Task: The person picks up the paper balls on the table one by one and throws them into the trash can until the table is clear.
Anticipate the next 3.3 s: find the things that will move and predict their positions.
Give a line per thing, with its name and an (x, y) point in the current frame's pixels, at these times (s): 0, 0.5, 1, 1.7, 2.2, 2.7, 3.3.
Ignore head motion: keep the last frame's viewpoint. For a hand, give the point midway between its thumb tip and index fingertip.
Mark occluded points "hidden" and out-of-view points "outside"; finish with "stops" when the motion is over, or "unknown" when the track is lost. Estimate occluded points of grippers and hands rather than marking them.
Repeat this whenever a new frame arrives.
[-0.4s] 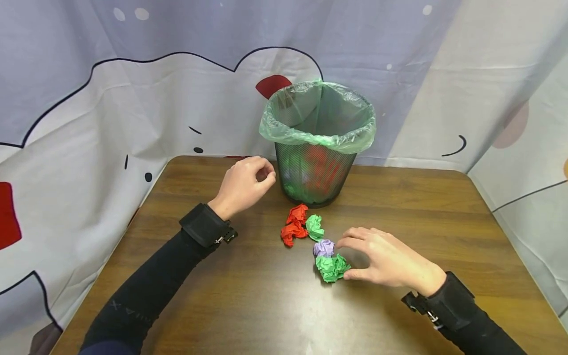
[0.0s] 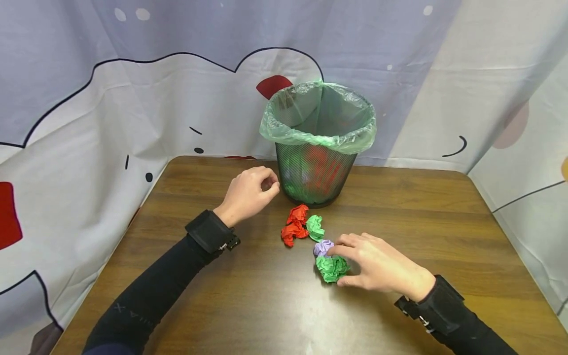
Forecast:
large green crumpled paper ball: (332, 268) (331, 269) (327, 268) (332, 262) (336, 236) (347, 170) (347, 100)
left hand: (273, 185) (274, 191) (275, 196) (274, 199) (275, 201) (277, 207) (276, 209)
right hand: (329, 268) (323, 269) (320, 265) (326, 259) (333, 236) (344, 170) (344, 103)

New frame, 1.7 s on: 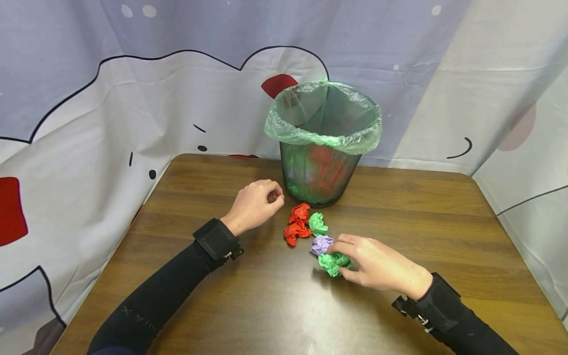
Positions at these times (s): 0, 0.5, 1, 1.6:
large green crumpled paper ball: (335, 262) (339, 237) (353, 171) (353, 100)
right hand: (329, 260) (337, 236) (350, 171) (350, 103)

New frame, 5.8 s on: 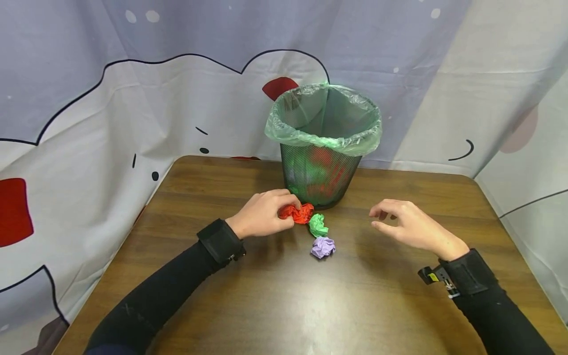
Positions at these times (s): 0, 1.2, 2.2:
red crumpled paper ball: (296, 213) (306, 102) hidden
left hand: (292, 214) (302, 105) (301, 93)

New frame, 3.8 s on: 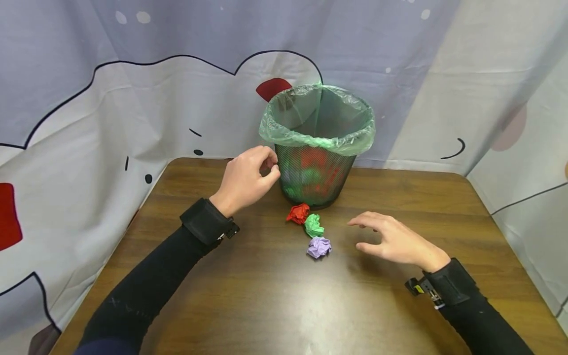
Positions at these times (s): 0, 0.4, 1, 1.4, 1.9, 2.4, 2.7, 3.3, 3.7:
purple crumpled paper ball: (319, 248) (319, 248) (319, 248) (322, 255) (329, 254) (335, 228) (340, 202) (348, 141) (347, 105)
left hand: (272, 168) (274, 182) (276, 195) (276, 199) (275, 201) (277, 203) (277, 204) (278, 208) (278, 210)
right hand: (347, 235) (334, 243) (315, 250) (313, 255) (320, 253) (326, 229) (331, 202) (338, 143) (336, 110)

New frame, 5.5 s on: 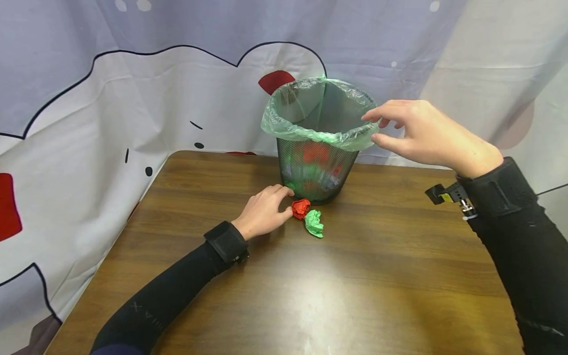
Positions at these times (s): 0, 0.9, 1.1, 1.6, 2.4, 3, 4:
red crumpled paper ball: (301, 208) (301, 209) (301, 210) (297, 210) (294, 206) (302, 184) (312, 92)
left hand: (288, 201) (298, 203) (299, 205) (296, 209) (291, 204) (299, 182) (307, 90)
right hand: (364, 131) (359, 186) (357, 190) (357, 196) (352, 208) (349, 215) (347, 216)

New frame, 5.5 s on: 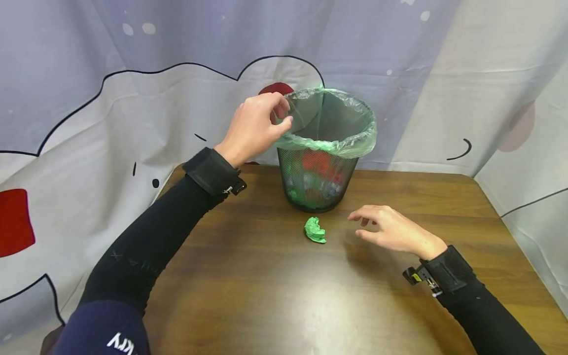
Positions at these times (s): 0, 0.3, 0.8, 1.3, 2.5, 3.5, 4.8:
small green crumpled paper ball: (314, 230) (314, 230) (314, 230) (314, 230) (314, 231) (328, 236) (344, 163)
left hand: (286, 118) (280, 140) (281, 183) (280, 205) (283, 217) stops
right hand: (348, 225) (347, 224) (345, 223) (338, 222) (308, 231) (322, 232) (337, 158)

